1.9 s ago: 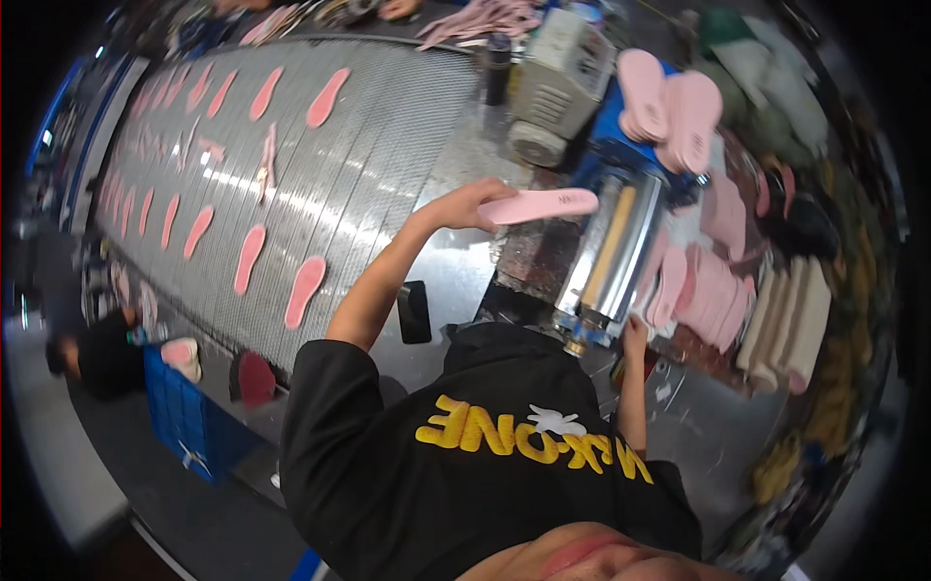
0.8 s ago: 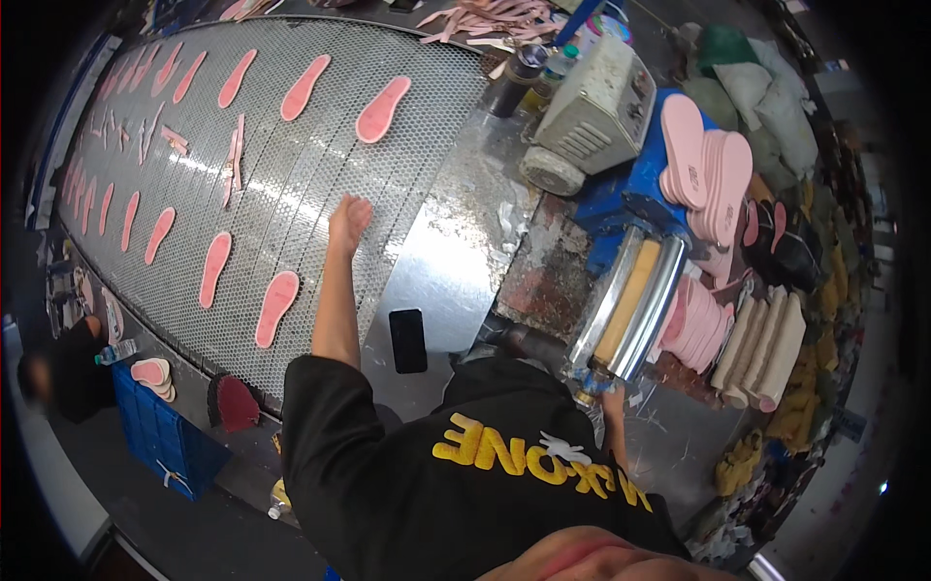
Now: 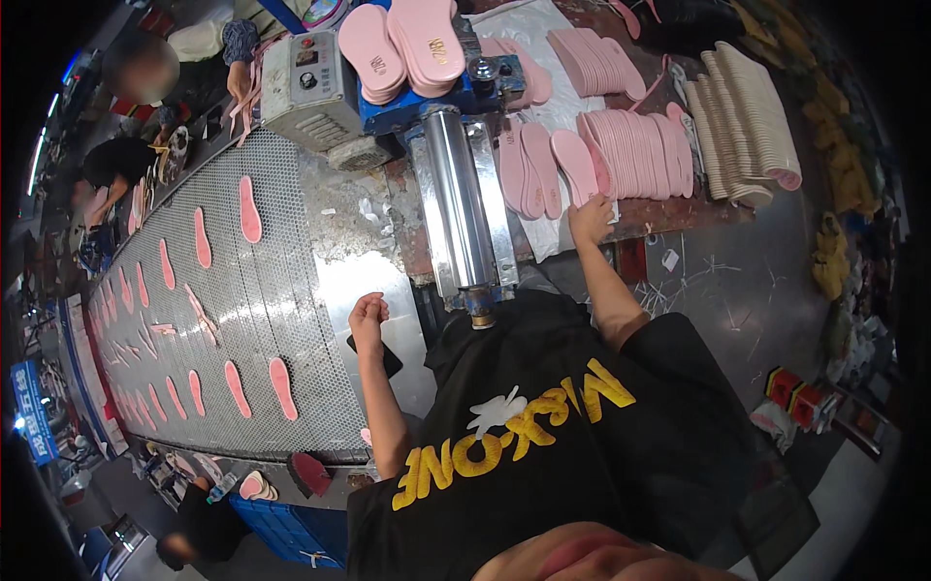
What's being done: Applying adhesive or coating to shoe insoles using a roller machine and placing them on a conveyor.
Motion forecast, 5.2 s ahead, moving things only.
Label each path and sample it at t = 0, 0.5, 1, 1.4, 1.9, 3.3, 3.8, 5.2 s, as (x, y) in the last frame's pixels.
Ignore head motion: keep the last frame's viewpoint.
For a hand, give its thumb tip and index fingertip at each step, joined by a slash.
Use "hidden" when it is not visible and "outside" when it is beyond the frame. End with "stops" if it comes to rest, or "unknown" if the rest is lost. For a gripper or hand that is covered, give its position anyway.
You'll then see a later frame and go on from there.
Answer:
pink insole: (576, 167) (576, 168) (579, 166) (574, 171) (575, 168) (395, 220) (364, 326) (292, 397)
pink insole: (431, 38) (431, 38) (431, 38) (431, 38) (431, 38) (431, 38) (431, 38) (457, 4)
left hand: (375, 298)/(381, 295) (400, 262)/(405, 258) (410, 255)/(414, 251) (411, 249)/(416, 241) (415, 251)/(420, 245) (397, 232)/(382, 190) (384, 321)/(375, 299) (385, 306)/(386, 297)
right hand: (575, 207)/(599, 200) (575, 209)/(604, 200) (592, 203)/(610, 199) (577, 213)/(594, 209) (579, 202)/(584, 212) (560, 207)/(551, 213) (569, 237)/(566, 240) (497, 25)/(504, 12)

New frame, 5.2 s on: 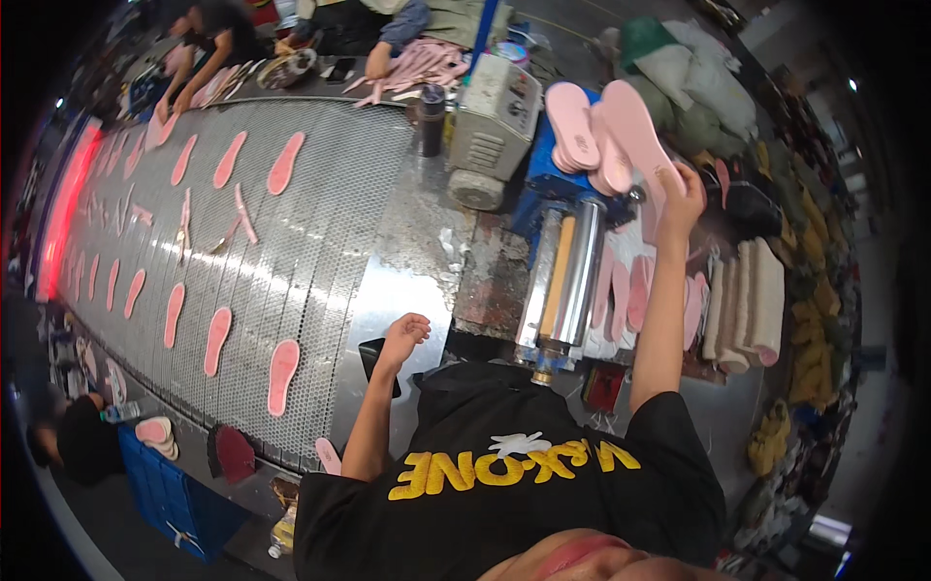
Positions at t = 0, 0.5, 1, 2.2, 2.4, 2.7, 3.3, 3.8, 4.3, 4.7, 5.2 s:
pink insole: (640, 137) (582, 292) (503, 263) (323, 163) stops
pink insole: hidden hidden hidden hidden hidden (616, 297) (624, 313) (578, 282) (500, 259) (402, 327) (314, 377)
left hand: (423, 331)/(428, 324) (528, 294)/(547, 249) (464, 277)/(484, 237) (305, 231)/(319, 235) (368, 283)/(372, 283) (425, 329)/(427, 331) (463, 314)/(465, 309) (537, 294)/(546, 250) (472, 279)/(477, 238) (403, 332)/(407, 318) (332, 394)/(338, 389)
right hand: (663, 172)/(669, 165) (641, 286)/(635, 285) (594, 325)/(587, 329) (585, 394)/(581, 397) (613, 367)/(612, 369) (609, 333)/(623, 335) (642, 342)/(649, 334) (622, 301)/(615, 285) (591, 343)/(582, 341) (585, 363)/(580, 364) (580, 352)/(576, 356)

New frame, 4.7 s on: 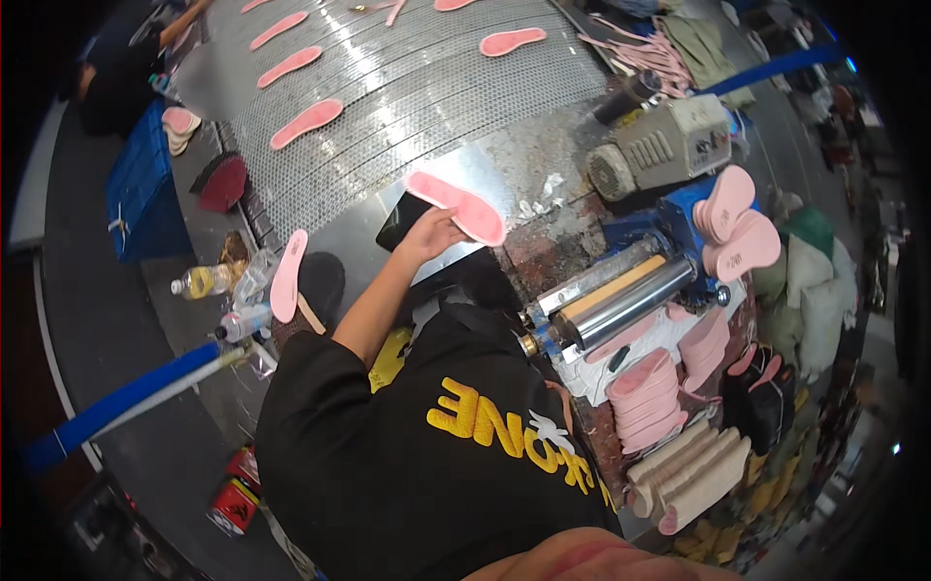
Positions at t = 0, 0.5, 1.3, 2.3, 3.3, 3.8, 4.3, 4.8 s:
pink insole: (457, 206) (346, 182) (356, 183) (321, 147) stops
pink insole: (746, 245) (746, 245) (747, 251) (623, 300) (446, 128) (528, 66) stops
left hand: (456, 209)/(468, 204) (347, 207)/(355, 208) (350, 178)/(344, 171) (584, 269)/(635, 261) (411, 115)/(429, 130) (461, 81)/(463, 93) (444, 192)/(441, 199) (477, 232)/(478, 234)
right hand: (551, 380)/(545, 377) (555, 368)/(549, 368) (725, 259)/(734, 284) (634, 350)/(634, 339) (536, 389)/(537, 386) (526, 398)/(523, 397) (597, 368)/(601, 373) (581, 340)/(590, 353)

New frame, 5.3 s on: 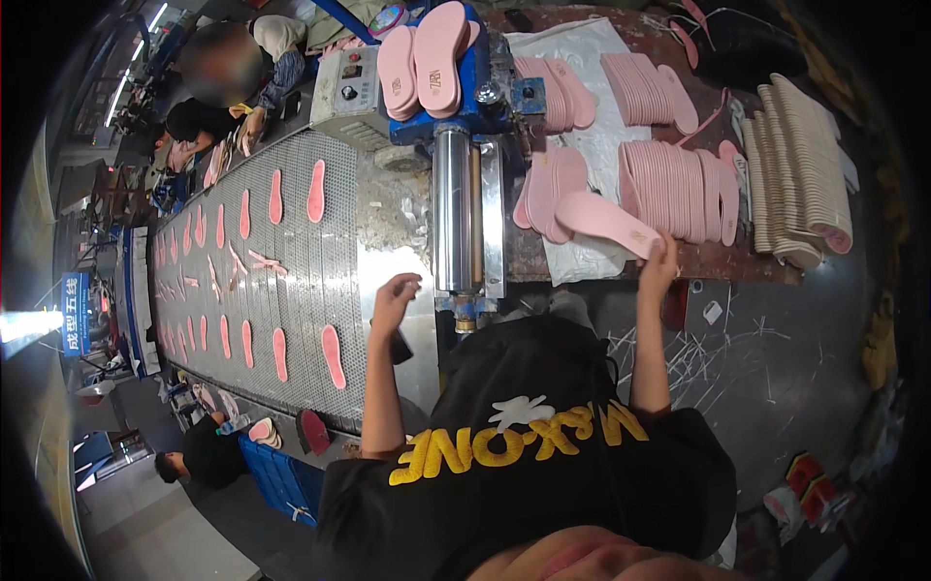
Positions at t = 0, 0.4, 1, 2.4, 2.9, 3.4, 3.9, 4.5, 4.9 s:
pink insole: (610, 224) (521, 212) (418, 233) (346, 349) (366, 351) (371, 354) (361, 361) stops
yellow stool: hidden hidden hidden (470, 415) (470, 415) hidden hidden hidden (589, 406)
left hand: (416, 284)/(419, 277) (439, 249)/(439, 203) (407, 245)/(403, 206) (348, 348)/(343, 347) (365, 351)/(363, 350) (375, 353)/(375, 355) (387, 325)/(387, 328) (439, 287)/(438, 296) (453, 303)/(456, 295)
right hand: (655, 241)/(654, 231) (586, 196)/(574, 191) (548, 251)/(543, 244) (594, 287)/(598, 296) (600, 309)/(599, 314) (592, 302)/(591, 305) (597, 299)/(599, 309) (583, 262)/(593, 275) (587, 404)/(589, 411)

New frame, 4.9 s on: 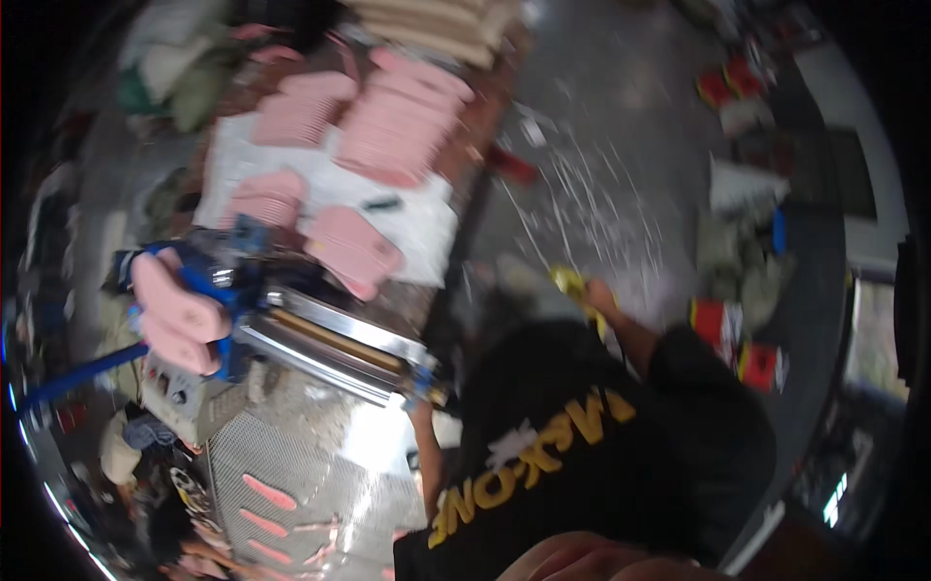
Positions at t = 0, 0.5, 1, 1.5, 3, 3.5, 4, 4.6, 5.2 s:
yellow stool: (576, 290) (582, 312) (572, 299) hidden hidden (479, 395) stops
left hand: (424, 388)/(419, 381) (426, 427)/(425, 433) (450, 442)/(447, 447) (458, 424)/(449, 426) (622, 493)/(617, 517) (603, 505)/(598, 527) outside outside outside
right hand: (574, 292)/(582, 291) (546, 310)/(541, 304) (535, 300)/(531, 296) (505, 269)/(496, 265) unknown

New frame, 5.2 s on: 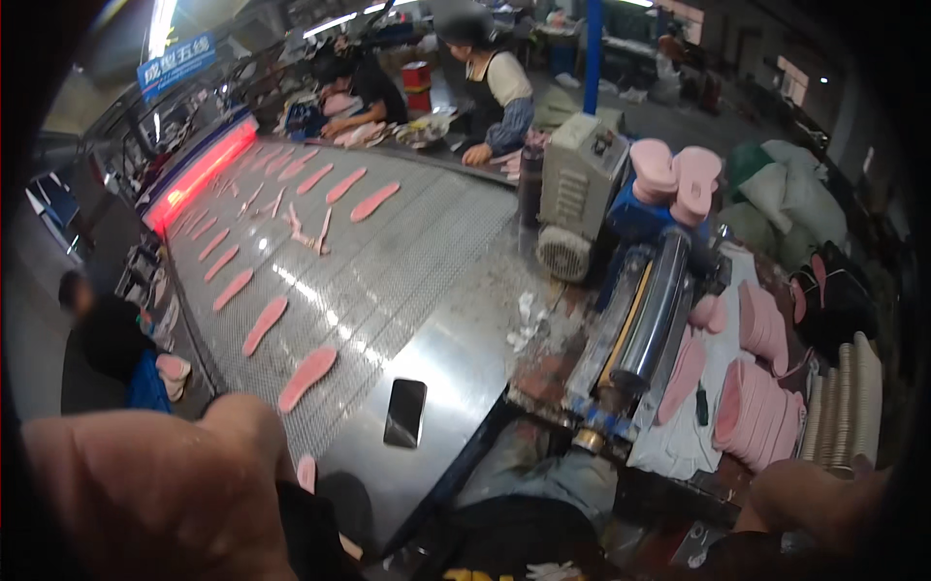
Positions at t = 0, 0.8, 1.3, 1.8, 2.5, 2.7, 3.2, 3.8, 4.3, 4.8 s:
pink insole: (695, 180) (695, 180) (695, 180) (695, 180) (694, 179) (694, 181) (768, 274) (633, 304) (477, 323) (436, 322)
right hand: (583, 496)/(576, 479) (525, 534)/(517, 525) (539, 526)/(532, 517) (670, 484)/(663, 462) (675, 195)/(701, 180) (686, 193)/(704, 183) (809, 318)/(806, 300) (724, 371)/(721, 355) (697, 390)/(691, 387) (686, 412)/(682, 409)

